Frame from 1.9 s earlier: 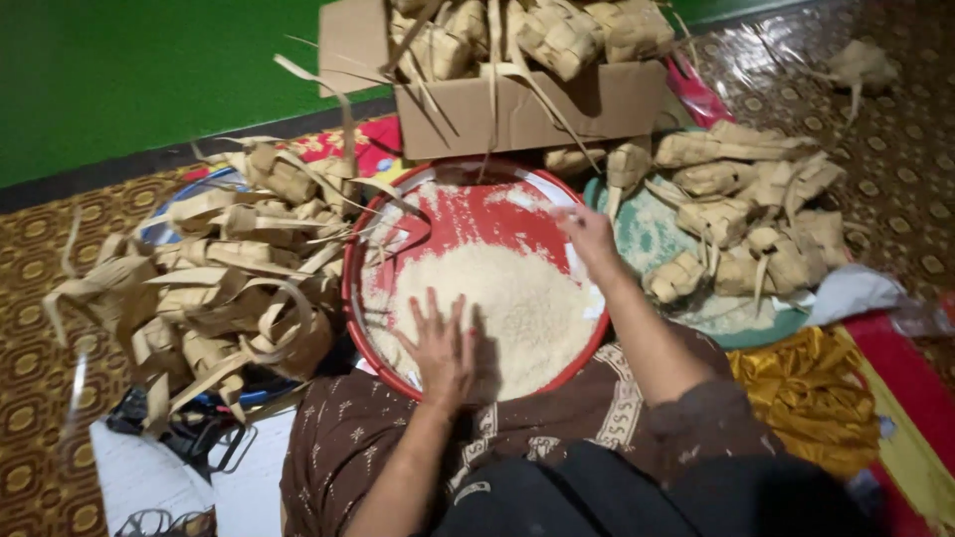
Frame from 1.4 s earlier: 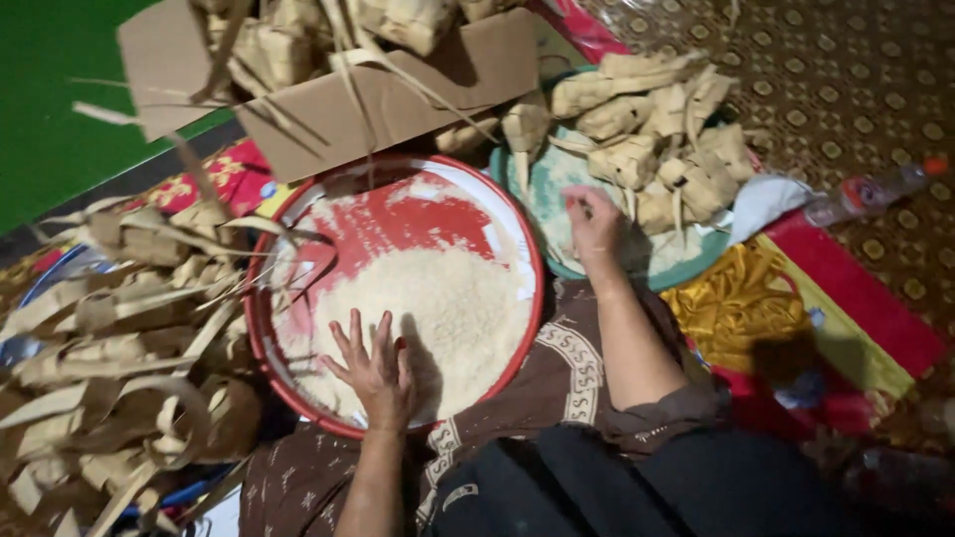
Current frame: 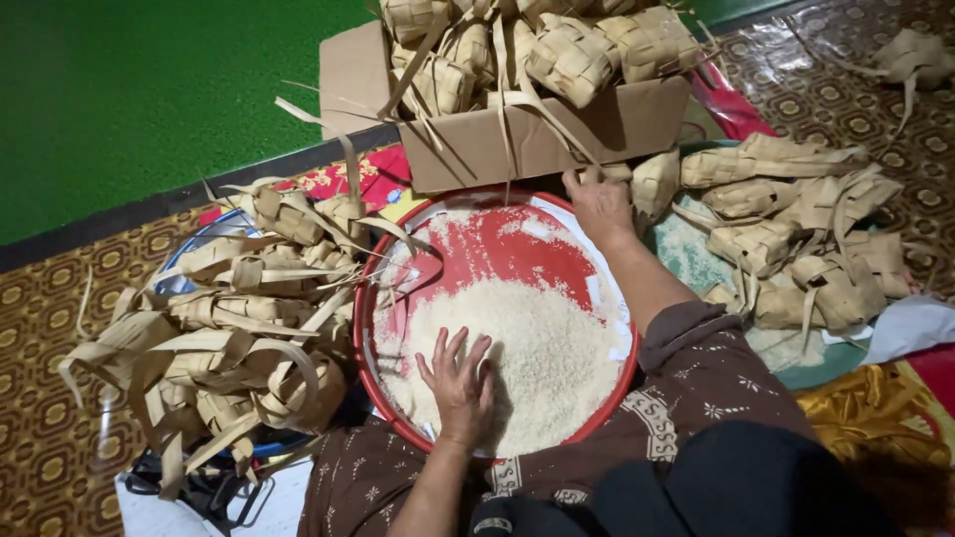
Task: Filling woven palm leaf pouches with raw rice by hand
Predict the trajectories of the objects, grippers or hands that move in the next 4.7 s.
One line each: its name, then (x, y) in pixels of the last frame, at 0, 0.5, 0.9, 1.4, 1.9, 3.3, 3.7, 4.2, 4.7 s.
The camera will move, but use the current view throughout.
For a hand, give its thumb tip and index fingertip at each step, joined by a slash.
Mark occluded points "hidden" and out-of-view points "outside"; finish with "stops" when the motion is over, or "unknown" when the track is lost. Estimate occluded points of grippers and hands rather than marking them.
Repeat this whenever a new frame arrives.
woven palm leaf pouch: (603, 176) (614, 190) (590, 219) (503, 408) (454, 490) outside outside outside outside
left hand: (493, 367)/(490, 339) (490, 369)/(494, 345) (489, 368)/(493, 345) (531, 406)/(464, 348) (445, 362)/(412, 358) (500, 408)/(391, 367) (493, 376)/(431, 338) (519, 413)/(461, 341) (517, 414)/(463, 340)
right hand: (589, 191)/(579, 174) (592, 199)/(592, 188) (609, 215)/(612, 188) (581, 312)/(578, 302) (513, 381)/(521, 321) (508, 409)/(523, 328) (497, 399)/(507, 368) (484, 384)/(486, 358) (496, 373)/(501, 359)

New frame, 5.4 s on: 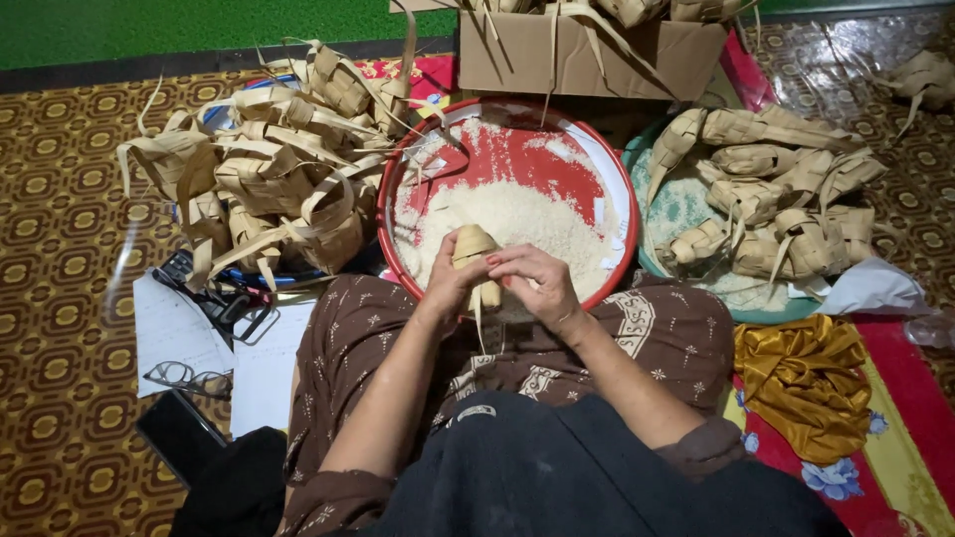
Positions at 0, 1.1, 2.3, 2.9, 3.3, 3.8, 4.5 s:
woven palm leaf pouch: (477, 264) (479, 244) (467, 246) (487, 247) (487, 249) (491, 251) (491, 257)
left hand: (495, 259)/(470, 229) (511, 265)/(476, 213) (497, 264)/(450, 223) (508, 273)/(470, 236) (506, 274)/(469, 214) (505, 269)/(501, 215) (503, 271)/(503, 217)
right hand: (498, 277)/(491, 278) (499, 234)/(478, 215) (521, 213)/(510, 200) (500, 239)/(501, 220) (501, 227)/(492, 224) (503, 225)/(496, 217) (505, 226)/(501, 224)

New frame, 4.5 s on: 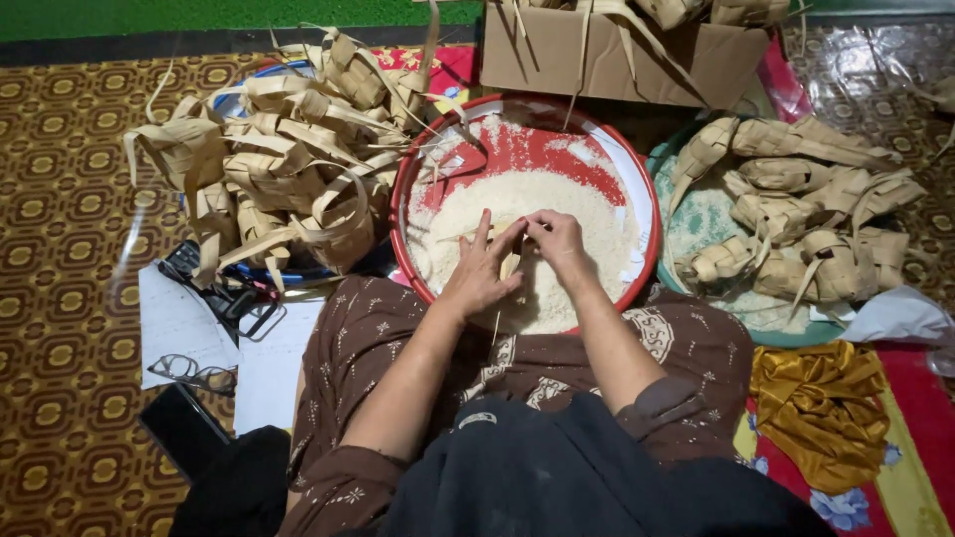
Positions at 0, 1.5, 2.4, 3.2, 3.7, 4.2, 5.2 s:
right hand: (525, 227)/(520, 226) (573, 149)/(560, 171) (600, 233)/(589, 233) (584, 134)/(568, 157) (590, 163)/(569, 171) (591, 230)/(576, 231) (583, 143)/(567, 159)

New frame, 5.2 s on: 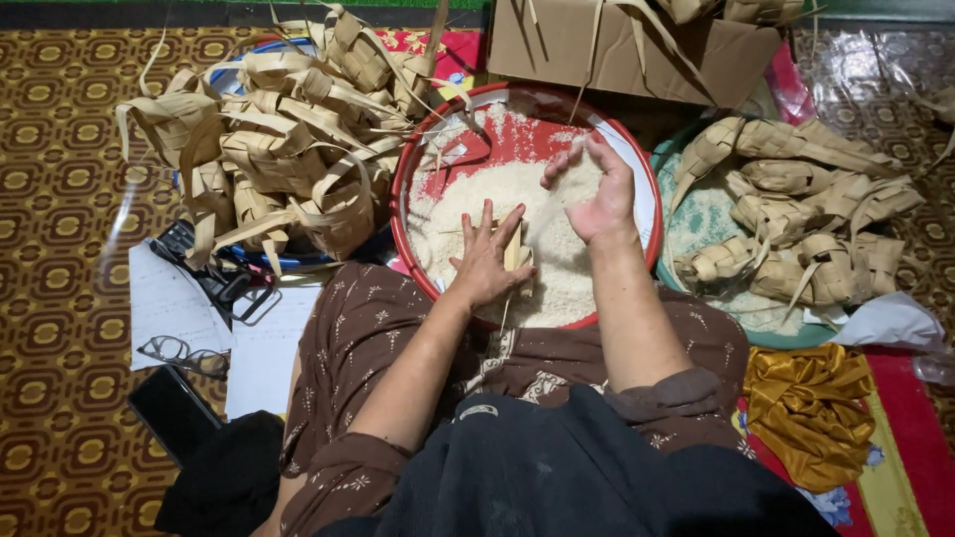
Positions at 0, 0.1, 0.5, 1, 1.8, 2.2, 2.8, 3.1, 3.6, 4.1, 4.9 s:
right hand: (595, 137)/(579, 152) (593, 137)/(575, 155) (619, 179)/(596, 181) (592, 214)/(571, 214) (591, 139)/(573, 154) (604, 167)/(584, 172) (588, 219)/(570, 218) (590, 159)/(571, 166) (584, 143)/(566, 157) (612, 189)/(600, 188) (584, 171)/(565, 174)

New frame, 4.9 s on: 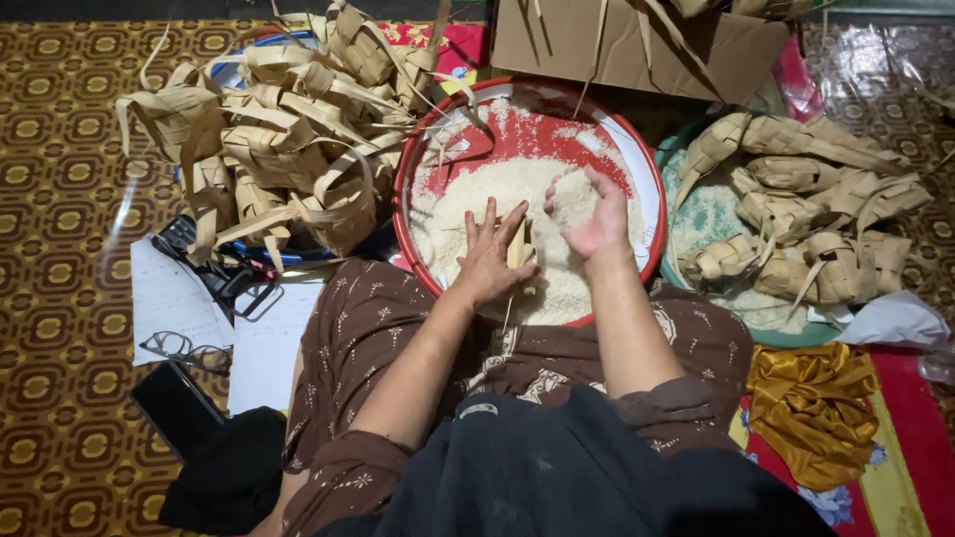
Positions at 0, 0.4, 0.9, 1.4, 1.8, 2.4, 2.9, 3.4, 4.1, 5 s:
right hand: (591, 168)/(572, 171) (589, 145)/(570, 157) (581, 154)/(562, 168) (562, 226)/(558, 226) (593, 203)/(573, 206) (583, 151)/(566, 164) (587, 179)/(568, 181) (564, 222)/(557, 222) (592, 155)/(574, 163) (586, 178)/(570, 180)

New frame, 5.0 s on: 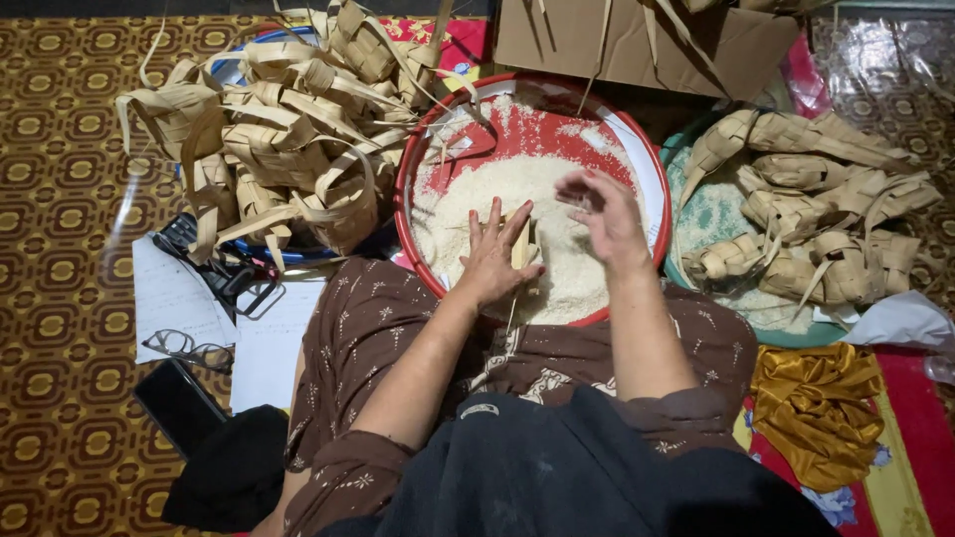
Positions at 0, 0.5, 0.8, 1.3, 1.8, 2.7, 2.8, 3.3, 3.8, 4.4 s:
right hand: (589, 174)/(573, 175) (563, 216)/(557, 214) (577, 216)/(561, 218) (587, 153)/(569, 161) (577, 155)/(562, 170) (567, 218)/(559, 213) (578, 213)/(561, 215) (593, 159)/(574, 167) (584, 152)/(568, 166) (575, 167)/(557, 172)

